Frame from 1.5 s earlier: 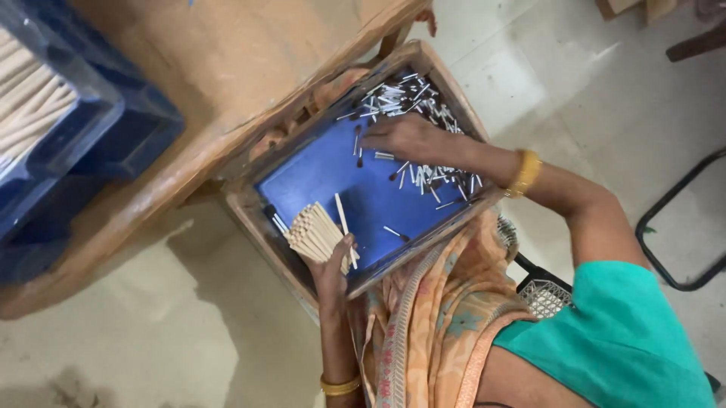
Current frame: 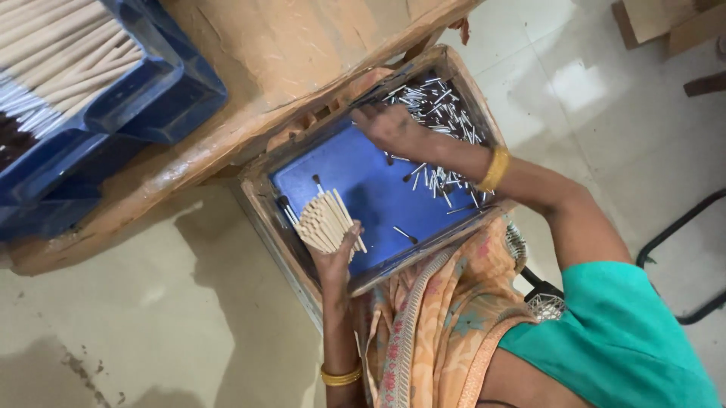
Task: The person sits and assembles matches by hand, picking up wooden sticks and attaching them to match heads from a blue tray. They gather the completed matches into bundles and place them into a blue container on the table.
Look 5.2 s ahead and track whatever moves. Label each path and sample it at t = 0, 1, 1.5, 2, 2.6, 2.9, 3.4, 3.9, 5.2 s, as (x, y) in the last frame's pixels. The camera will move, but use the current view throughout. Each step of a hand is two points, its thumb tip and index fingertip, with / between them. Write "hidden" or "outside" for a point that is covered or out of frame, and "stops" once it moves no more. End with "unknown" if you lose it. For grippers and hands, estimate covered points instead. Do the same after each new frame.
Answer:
bundle of wooden sticks: (326, 223) (330, 221) (337, 223) (333, 227) (332, 233) (336, 233) (353, 231) (329, 232) (333, 226)
dark-tipped metal head: (405, 235) (405, 235) (405, 235) (405, 235) (388, 206) (376, 186) (388, 192) hidden hidden
wooden stick: hidden hidden (369, 208) (351, 223) hidden hidden hidden hidden hidden
wooden stick: hidden hidden hidden hidden (355, 222) (368, 221) (379, 220) (368, 231) hidden
left hand: (356, 226)/(338, 213) (358, 229)/(346, 221) (367, 234)/(361, 218) (357, 233)/(347, 226) (362, 240)/(348, 226) (367, 241)/(362, 227) (375, 242)/(364, 229) (363, 236)/(345, 225) (367, 230)/(360, 221)
right hand: (373, 128)/(364, 115) (394, 125)/(375, 113) (375, 164)/(371, 167) (381, 203)/(379, 200) (411, 212)/(409, 203) (382, 179)/(379, 181) (383, 189)/(383, 190) (374, 160)/(372, 151) (383, 159)/(380, 157)

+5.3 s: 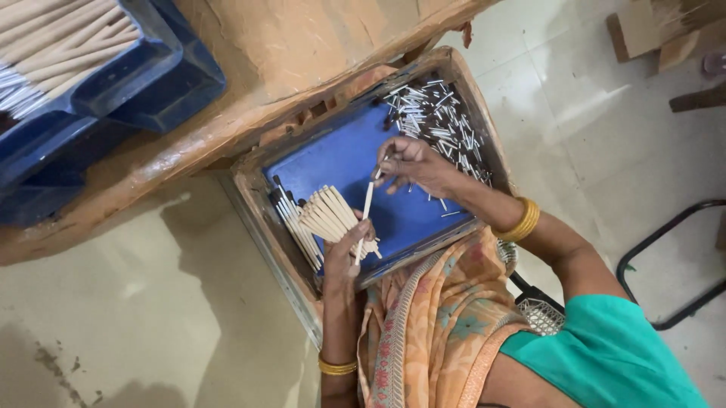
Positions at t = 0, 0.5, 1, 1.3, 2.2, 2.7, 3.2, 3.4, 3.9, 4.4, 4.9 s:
bundle of wooden sticks: (331, 218) (333, 218) (337, 235) (332, 225) (365, 224) (329, 219) (318, 219) (317, 217) (350, 221) (325, 236) (335, 222)
dark-tipped metal head: hidden hidden hidden hidden hidden (394, 201) (394, 201) (394, 201) (394, 201) (389, 188) (382, 173)
dark-tipped metal head: (379, 171) (380, 183) (338, 197) hidden hidden hidden hidden hidden hidden hidden hidden
dark-tipped metal head: hidden hidden hidden hidden hidden hidden hidden (366, 164) (378, 177) (354, 178) hidden
wooden stick: hidden hidden hidden hidden hidden hidden hidden (351, 210) (371, 203) (347, 214) hidden
left hand: (365, 224)/(360, 214) (370, 225)/(365, 217) (363, 243)/(350, 232) (362, 232)/(346, 222) (371, 232)/(363, 217) (363, 226)/(341, 212) (353, 226)/(340, 218) (348, 221)/(353, 215) (368, 220)/(360, 210) (353, 243)/(347, 239) (365, 228)/(361, 219)
right hand: (383, 163)/(380, 162) (382, 179)/(381, 182) (392, 188)/(374, 182) (398, 141)/(389, 128) (383, 180)/(386, 180) (394, 140)/(394, 134) (386, 131)/(390, 128) (375, 149)/(373, 152) (377, 171)/(379, 174) (395, 192)/(391, 184) (379, 179)/(375, 182)

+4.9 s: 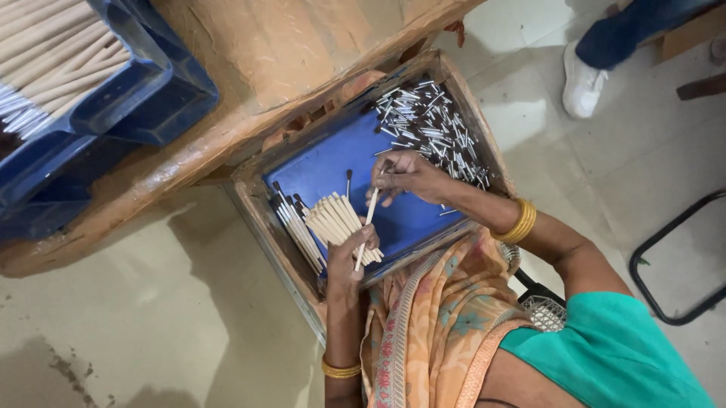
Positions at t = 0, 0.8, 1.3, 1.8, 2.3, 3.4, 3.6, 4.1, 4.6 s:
bundle of wooden sticks: (337, 223) (334, 223) (353, 225) (342, 238) (338, 224) (346, 225) (337, 223) (339, 217) (355, 231)
wooden stick: hidden (361, 227) (376, 233) (364, 218) hidden hidden hidden hidden hidden
wooden stick: hidden hidden hidden hidden hidden hidden (364, 219) (367, 211) (377, 209)
left hand: (366, 228)/(363, 219) (362, 229)/(344, 226) (381, 229)/(366, 219) (366, 240)/(356, 235) (365, 224)/(364, 219) (369, 229)/(363, 222) (367, 226)/(359, 217) (366, 220)/(365, 212) (371, 230)/(361, 222)
right hand: (378, 180)/(374, 182) (376, 164)/(373, 165) (383, 188)/(382, 195) (398, 166)/(389, 155) (383, 168)/(378, 171) (397, 160)/(379, 144) (384, 152)/(379, 142) (383, 163)/(379, 165) (387, 182)/(387, 170)

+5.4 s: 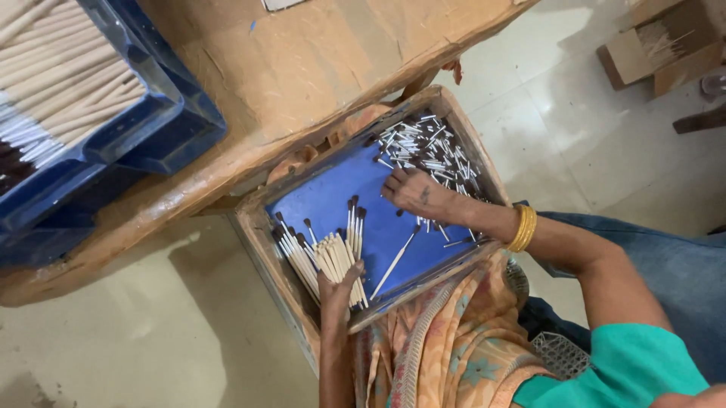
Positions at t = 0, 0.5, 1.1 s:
bundle of wooden sticks: (336, 261) (335, 258) (371, 253)
left hand: (362, 264)/(346, 257) (362, 261)/(350, 250) (383, 256)/(372, 242)
right hand: (406, 191)/(385, 184) (382, 201)/(382, 193) (389, 225)/(392, 224)

